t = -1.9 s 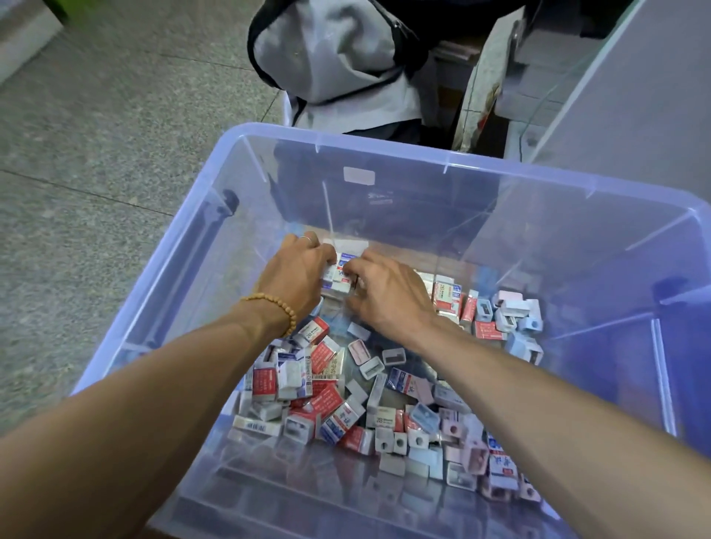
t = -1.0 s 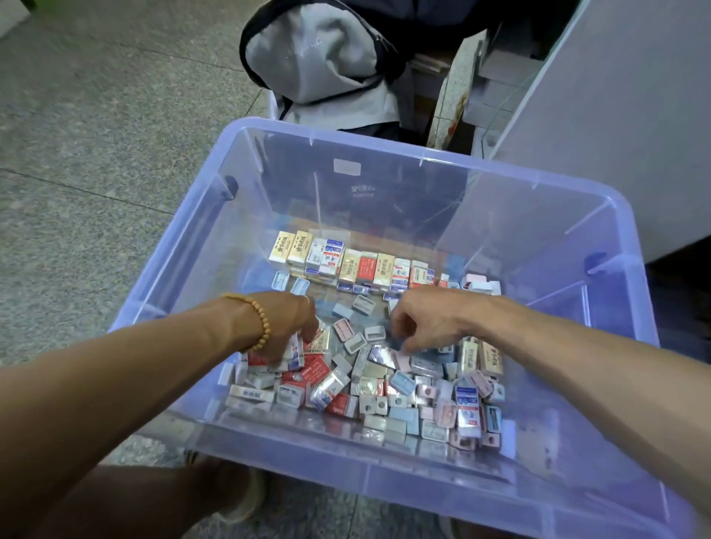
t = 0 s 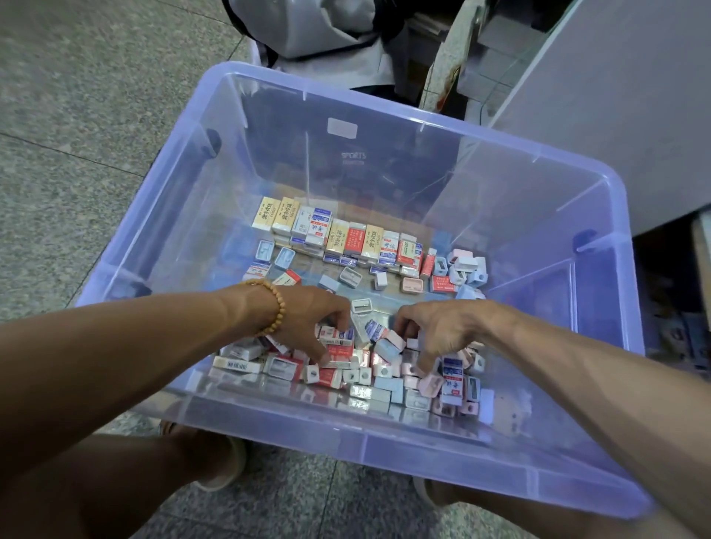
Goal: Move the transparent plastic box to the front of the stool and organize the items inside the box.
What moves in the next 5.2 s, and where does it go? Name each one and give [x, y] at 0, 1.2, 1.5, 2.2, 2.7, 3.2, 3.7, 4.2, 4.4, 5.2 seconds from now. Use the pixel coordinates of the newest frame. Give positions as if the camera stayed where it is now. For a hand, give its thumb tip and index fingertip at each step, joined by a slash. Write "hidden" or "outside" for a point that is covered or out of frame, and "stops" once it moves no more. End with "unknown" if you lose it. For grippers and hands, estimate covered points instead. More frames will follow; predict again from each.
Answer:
white wrapped eraser: hidden [397, 329] [401, 333] [353, 231] [339, 232] stops
white wrapped eraser: hidden [404, 304] [401, 301] [379, 216] [358, 218] [369, 238] [360, 235] [351, 231] stops
blue and white eraser: hidden [343, 342] [334, 322] [310, 269] [307, 243] [306, 249] [319, 239] [377, 240] [367, 237] [375, 239]
blue and white eraser: hidden hidden hidden [278, 254] [276, 228] [278, 230] [286, 229] [304, 218] [302, 222] [374, 240]
red sleeved eraser: hidden [340, 355] [336, 350] [289, 267] [290, 239] [292, 241] [300, 240] [316, 230] [322, 241] [424, 253]
left hand: [331, 361]/[347, 328] [338, 361]/[353, 346] [336, 370]/[341, 355] [297, 287]/[290, 287] [299, 258]/[294, 258] [298, 260]/[294, 260] [307, 260]/[308, 257] [328, 244]/[309, 249] [329, 245]/[324, 245] [379, 249]/[369, 252]
right hand: [418, 373]/[395, 338] [398, 337]/[389, 315] [402, 324]/[393, 318] [355, 231]/[363, 226] [333, 229]/[346, 238] [370, 233]/[377, 254] [328, 245]/[323, 241] [376, 237]/[385, 243] [362, 234]/[371, 246] [421, 253]/[420, 259]

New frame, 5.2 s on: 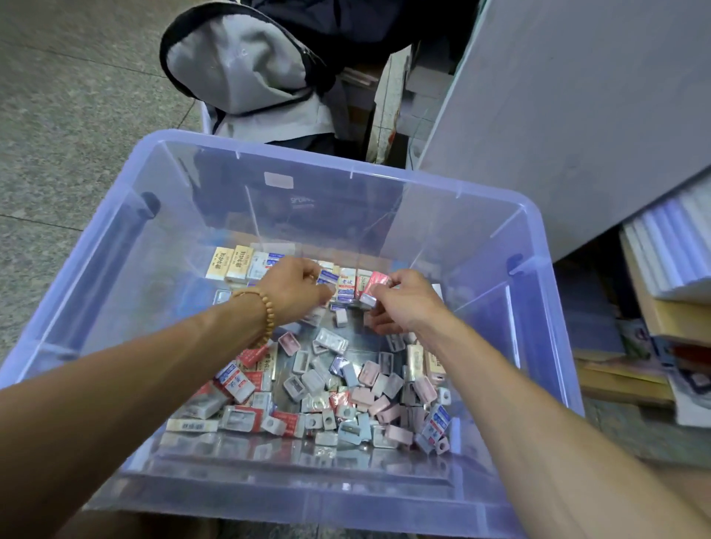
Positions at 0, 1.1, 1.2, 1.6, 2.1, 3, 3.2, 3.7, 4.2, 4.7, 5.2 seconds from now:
red sleeved eraser: [375, 288] [356, 276] stops
blue and white eraser: hidden hidden hidden hidden hidden hidden hidden hidden [362, 378] [322, 359] [292, 329]
red sleeved eraser: hidden hidden hidden hidden hidden hidden hidden hidden hidden [222, 381] [214, 358]
cream eraser with red band: hidden hidden hidden hidden hidden hidden hidden hidden [293, 377] [217, 335] [188, 318]
left hand: [331, 289]/[322, 292] [333, 294]/[328, 278] [332, 295]/[327, 279] [325, 347]/[323, 331] [302, 407]/[345, 357] [293, 423]/[321, 408] unknown
right hand: [373, 288]/[371, 294] [351, 272]/[365, 287] [352, 272]/[366, 288] [390, 303]/[384, 313] [392, 413]/[373, 396] [381, 452]/[361, 401] [379, 448]/[359, 394] [361, 403]/[369, 372] [348, 386]/[355, 363] [309, 346]/[326, 342] [283, 323]/[296, 317]

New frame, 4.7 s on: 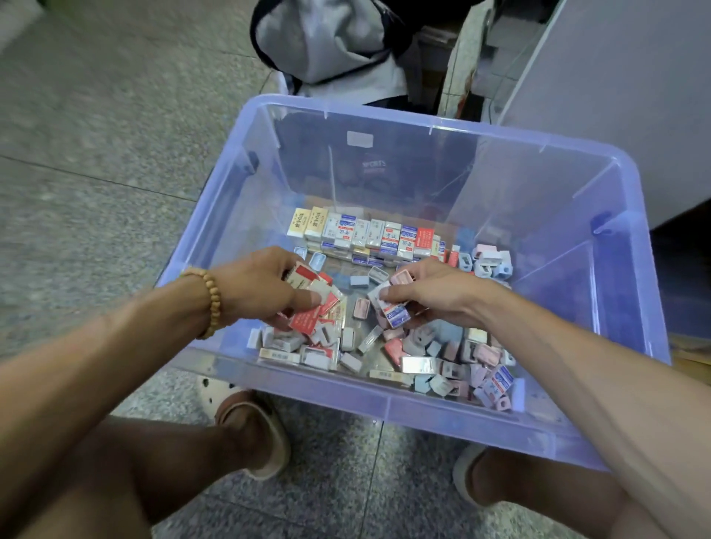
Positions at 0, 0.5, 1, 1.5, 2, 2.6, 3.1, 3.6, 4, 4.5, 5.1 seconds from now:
blue and white eraser: [392, 308] [366, 280] [300, 221] stops
blue and white eraser: hidden [303, 267] [301, 258] [300, 251] [329, 221] [313, 221] stops
red sleeved eraser: [306, 318] [300, 297] [299, 287] [294, 284] [300, 286] [306, 265] [351, 229] [330, 225] stops
cream eraser with red band: [302, 279] [279, 261] [277, 254] [276, 249] [282, 252] [280, 247] [292, 245] [307, 252] [312, 247] [361, 230] [347, 222]
left hand: [319, 301]/[315, 295] [306, 276]/[301, 276] [303, 267]/[299, 266] [296, 263]/[296, 254] [308, 265]/[299, 268] [303, 268]/[302, 259] [302, 239]/[310, 250] [313, 255]/[304, 240] [315, 244]/[306, 230] [326, 246]/[326, 222] [320, 222]/[330, 210]
right hand: [378, 298]/[395, 294] [355, 275]/[367, 270] [304, 222]/[306, 228] [297, 219]/[307, 243] [338, 206]/[338, 218] [329, 217]/[322, 225] [348, 231]/[353, 237] [335, 224]/[338, 233] [326, 214]/[329, 236] [363, 225]/[366, 241] [346, 231]/[356, 226]

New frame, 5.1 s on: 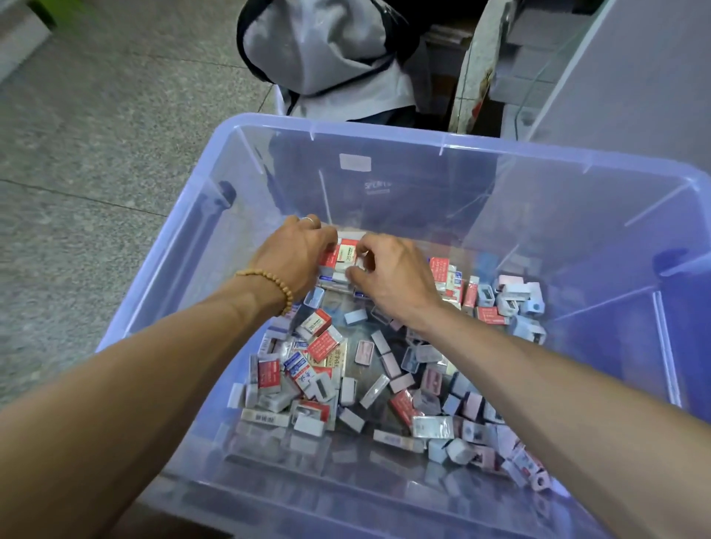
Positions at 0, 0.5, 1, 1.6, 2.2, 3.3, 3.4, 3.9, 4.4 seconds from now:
yellow eraser: hidden [505, 381] hidden hidden [432, 386] [370, 270] [367, 261] stops
yellow eraser: hidden [532, 381] hidden hidden [436, 366] [399, 243] [401, 255] [384, 268] [385, 267]
red sleeved eraser: hidden hidden hidden [360, 393] [368, 373] [329, 301] [329, 300] [329, 300] [335, 298]
yellow eraser: hidden hidden hidden [363, 382] [361, 361] hidden hidden hidden hidden
red sleeved eraser: hidden hidden hidden hidden [344, 366] [306, 313] [305, 313] [305, 312] [312, 312]
left hand: [317, 255]/[328, 240] [328, 361]/[352, 325] [328, 377]/[356, 351] [365, 389]/[358, 367] [375, 362]/[371, 351] [327, 286]/[314, 279] [325, 284]/[313, 279] [326, 285]/[314, 279] [331, 288]/[320, 278]
right hand: [346, 266]/[358, 259] [438, 359]/[446, 353] [513, 397]/[480, 389] [510, 418]/[504, 411] [442, 390]/[438, 390] [388, 235]/[393, 267] [406, 240]/[409, 270] [382, 272]/[391, 262] [375, 264]/[382, 259]

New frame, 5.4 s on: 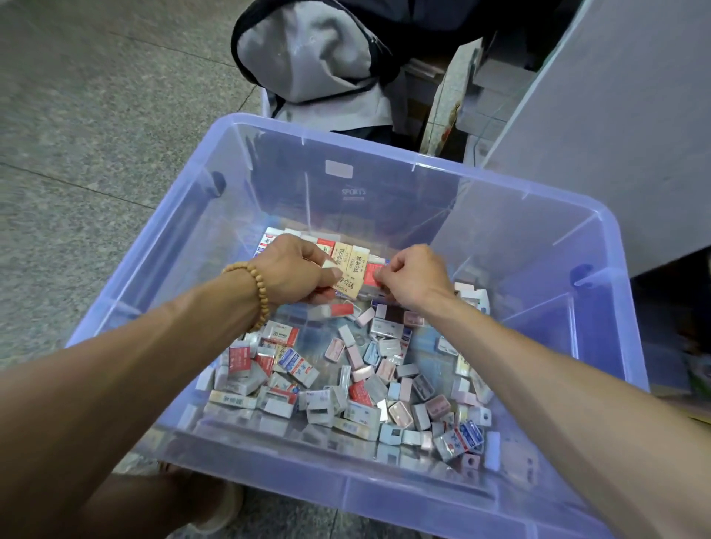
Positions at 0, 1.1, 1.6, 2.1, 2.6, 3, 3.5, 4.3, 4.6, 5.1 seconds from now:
yellow eraser: [352, 275] [401, 275] [392, 272] stops
red sleeved eraser: [337, 309] [351, 342] [350, 333] [364, 320] [341, 323] [341, 317] [333, 320] [326, 378] [342, 383] hidden
cream eraser with red band: hidden hidden hidden hidden [427, 301] [427, 301] [404, 350] [379, 379] [385, 354] [397, 366]
left hand: [337, 274]/[331, 276] [351, 352]/[362, 329] [352, 332]/[355, 316] [361, 316]/[364, 305] [348, 314]/[352, 301] [352, 306]/[356, 293] [346, 308]/[350, 295] [340, 372]/[345, 358] [342, 383]/[360, 381] [336, 395]/[374, 385]
right hand: [377, 271]/[381, 286] [398, 272]/[408, 292] [386, 270]/[398, 281] [401, 267]/[403, 281] [442, 319]/[438, 282] [441, 335]/[440, 289] [419, 385]/[409, 354] [384, 398]/[387, 388] [380, 369]/[385, 354] [405, 397]/[390, 364]

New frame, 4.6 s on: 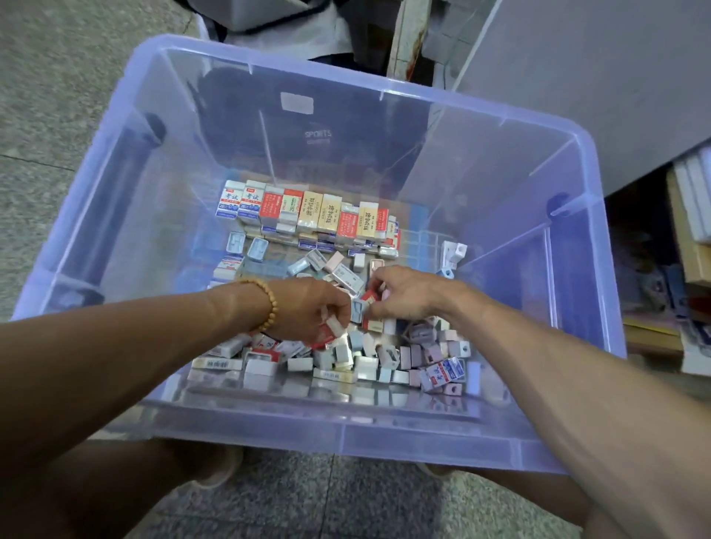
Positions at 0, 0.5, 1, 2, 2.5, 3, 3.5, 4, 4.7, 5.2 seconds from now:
red sleeved eraser: [328, 331] hidden hidden [329, 350] [322, 343] [227, 245] [227, 244] [218, 243] [255, 239] [274, 224]
cream eraser with red band: [368, 300] [382, 310] [381, 300] [383, 299] [360, 269] [260, 191] [228, 189] stops
cream eraser with red band: hidden [386, 333] [386, 323] [380, 320] [367, 290] [327, 255] [291, 223] [257, 194] [247, 183] [247, 183]
yellow eraser: hidden hidden hidden hidden [338, 346] [256, 223] [239, 226] [226, 222] [250, 224] [249, 216]
left hand: [328, 332]/[345, 328] [322, 344]/[359, 331] [306, 349]/[338, 343] [327, 371]/[339, 359] [333, 353]/[350, 339] [244, 241]/[266, 242] [235, 228]/[248, 247] [228, 230]/[244, 242] [274, 240]/[273, 215] [244, 218]/[256, 205]
right hand: [364, 314]/[367, 300] [390, 338]/[373, 309] [384, 325]/[370, 296] [389, 326]/[371, 289] [368, 296]/[342, 250] [261, 223]/[258, 213] [231, 194]/[236, 198] [257, 195]/[267, 199] [258, 232]/[265, 236] [281, 209]/[281, 215]

